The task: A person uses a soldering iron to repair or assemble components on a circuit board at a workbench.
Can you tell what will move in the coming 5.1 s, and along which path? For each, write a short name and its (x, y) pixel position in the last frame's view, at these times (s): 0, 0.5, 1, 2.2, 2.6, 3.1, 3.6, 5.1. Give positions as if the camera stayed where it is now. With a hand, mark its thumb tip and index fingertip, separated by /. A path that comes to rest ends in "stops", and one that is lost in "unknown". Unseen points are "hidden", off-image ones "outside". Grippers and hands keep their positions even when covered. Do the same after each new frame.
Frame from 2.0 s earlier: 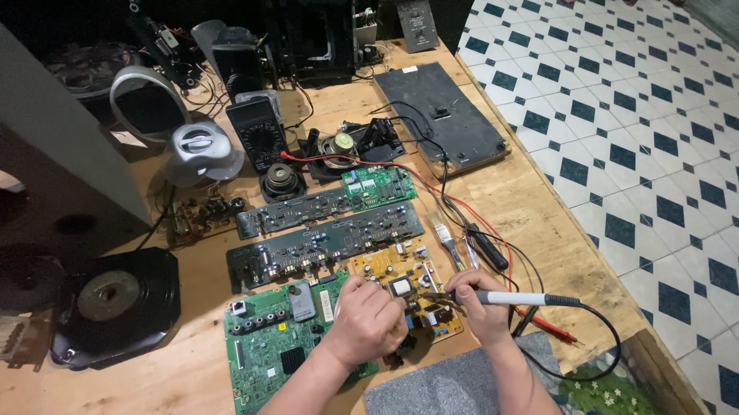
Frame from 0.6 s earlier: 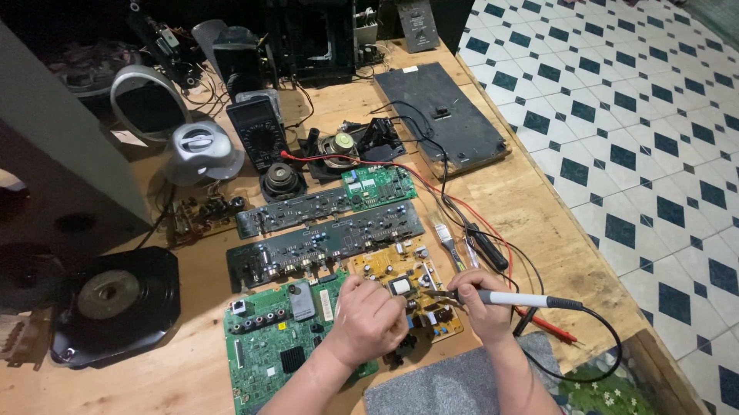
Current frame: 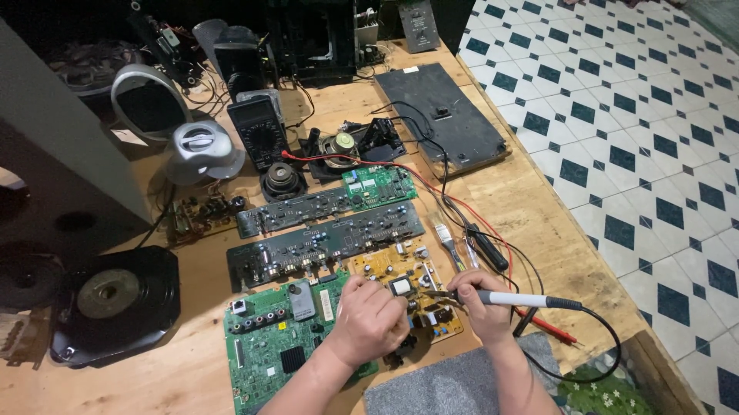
white and gray soldering iron: (501, 299) (501, 297) (495, 301) (492, 304) (487, 305) (489, 305) (484, 305) (482, 306)
left hand: (385, 303)/(391, 317) (395, 282)/(396, 287) (389, 276)/(394, 276) (389, 271)/(392, 271) (387, 270)/(390, 270) (389, 271)/(392, 274) (391, 273)/(393, 275) (387, 276)/(396, 282)
right hand: (461, 284)/(453, 287) (463, 280)/(455, 282) (455, 283)/(450, 285) (451, 287)/(448, 288) (444, 287)/(444, 288) (446, 287)/(445, 286) (441, 285)/(441, 284) (439, 287)/(438, 287)

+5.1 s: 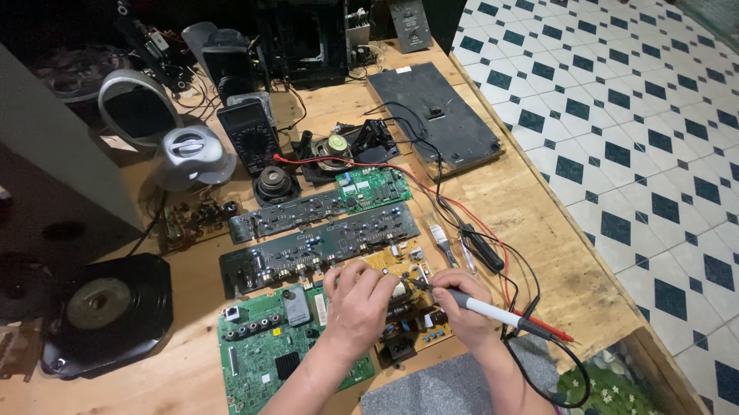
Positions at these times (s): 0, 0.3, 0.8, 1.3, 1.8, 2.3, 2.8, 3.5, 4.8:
white and gray soldering iron: (478, 307) (480, 307) (494, 319) (484, 321) (485, 320) (484, 317) (483, 317) (489, 320) (478, 337)
left hand: (382, 279)/(391, 285) (381, 281)/(392, 284) (394, 285)/(400, 290) (395, 288)/(404, 290) (397, 286)/(401, 291) (394, 286)/(397, 293) (397, 287)/(397, 293) (399, 292)/(402, 298) (405, 295)/(406, 300)
right hand: (435, 288)/(434, 288) (437, 288)/(435, 289) (456, 295)/(450, 303) (444, 299)/(441, 306) (443, 293)/(442, 303) (442, 294)/(440, 302) (440, 294)/(439, 303) (448, 298)/(445, 308) (438, 309)/(439, 318)

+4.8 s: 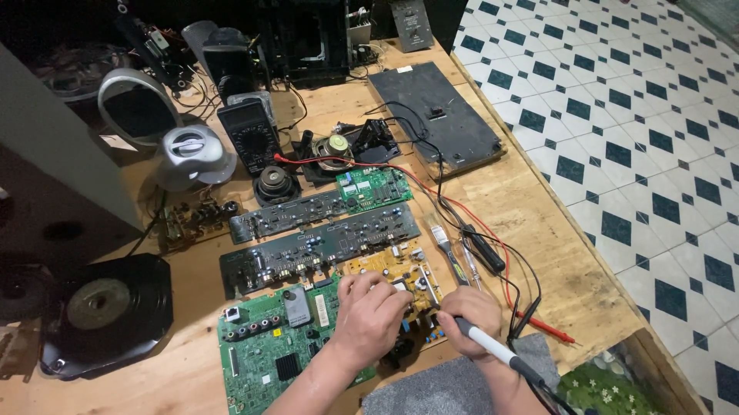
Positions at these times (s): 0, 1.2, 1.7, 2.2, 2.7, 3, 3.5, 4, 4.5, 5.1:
white and gray soldering iron: (479, 338) (494, 311) (494, 309) (505, 314) (474, 350) (477, 344) (482, 332) (494, 327) (511, 305) (526, 302)
left hand: (406, 295)/(407, 300) (394, 304)/(400, 306) (396, 304)/(400, 305) (396, 307)/(401, 309) (397, 308)/(401, 309) (397, 308)/(400, 310) (396, 325)/(399, 329) (403, 325)/(407, 328) (400, 299)/(400, 297) (394, 289)/(399, 284)
right hand: (439, 310)/(440, 319) (453, 295)/(446, 303) (454, 297)/(448, 306) (469, 302)/(464, 317) (435, 335)/(433, 337) (437, 331)/(434, 333) (445, 319)/(440, 325) (459, 318)/(447, 320) (481, 294)/(466, 301) (500, 289)/(483, 297)

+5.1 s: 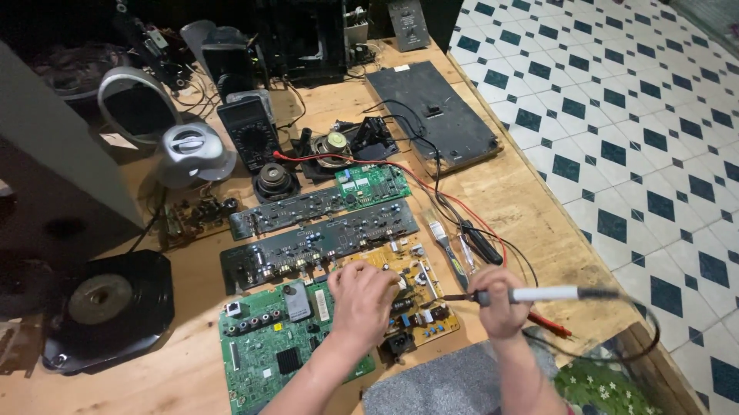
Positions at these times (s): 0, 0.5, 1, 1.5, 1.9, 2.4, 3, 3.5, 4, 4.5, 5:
white and gray soldering iron: (523, 295) (461, 233) (461, 237) (472, 236) (476, 237) (479, 245) (472, 246) (469, 247) (486, 240) (466, 242) (468, 242)
right hand: (498, 283)/(481, 291) (433, 236)/(435, 261) (436, 244)/(433, 264) (447, 237)/(444, 261) (452, 235)/(444, 257) (453, 242)/(445, 255) (446, 249)/(442, 266) (439, 254)/(442, 270) (460, 243)/(456, 267) (436, 251)/(438, 270) (440, 250)/(442, 267)

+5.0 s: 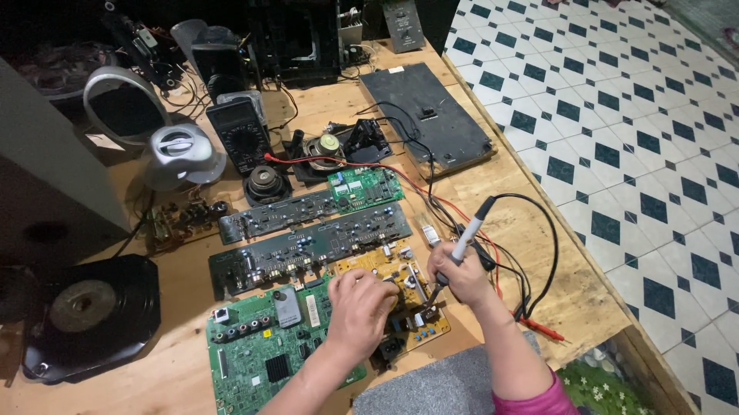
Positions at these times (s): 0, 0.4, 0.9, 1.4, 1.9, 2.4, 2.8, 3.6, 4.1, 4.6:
white and gray soldering iron: (461, 247) (493, 261) (524, 374) (521, 379) (506, 381) (526, 397) (514, 394) (513, 388) (511, 369) (512, 366)
solder wire on yellow spool: hidden hidden (412, 337) (408, 351) (408, 350) (396, 367) (403, 357) (397, 361) (388, 368) (389, 367)
left hand: (394, 297)/(397, 293) (414, 329)/(415, 329) (408, 332)/(408, 336) (419, 355)/(415, 361) (421, 358)/(419, 359) (408, 358)/(406, 359) (410, 357)/(408, 363) (396, 365)/(401, 372) (396, 356)/(399, 361) (394, 354)/(397, 358)
right hand: (432, 255)/(435, 272) (462, 270)/(458, 283) (497, 347)/(484, 342) (488, 345)/(477, 351) (468, 349)/(463, 350) (496, 364)/(481, 365) (480, 365)/(469, 365) (481, 366)/(466, 359) (477, 346)/(464, 343) (477, 342)/(463, 341)

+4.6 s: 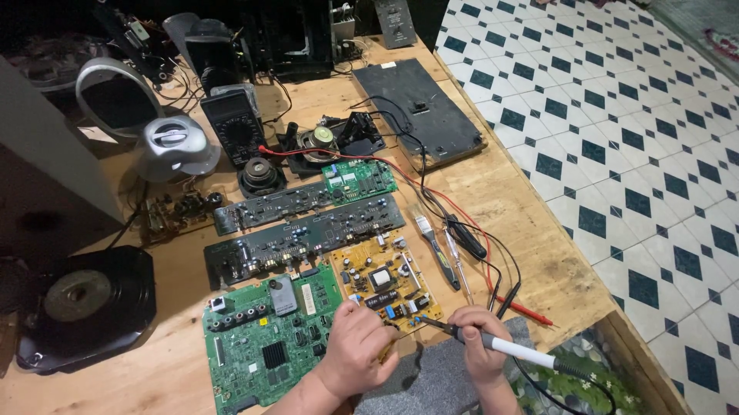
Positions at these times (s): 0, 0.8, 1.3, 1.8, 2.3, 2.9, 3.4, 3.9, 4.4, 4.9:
white and gray soldering iron: (503, 347) (521, 341) (501, 340) (506, 341) (504, 340) (512, 346) (508, 345) (508, 345) (514, 347) (520, 343)
right hand: (470, 325)/(456, 325) (499, 325)/(476, 328) (467, 326)/(453, 322) (476, 326)/(459, 326) (473, 325)/(457, 325) (484, 326)/(467, 329) (481, 327)/(464, 329) (480, 327)/(463, 327) (486, 324)/(470, 329) (498, 327)/(473, 330)

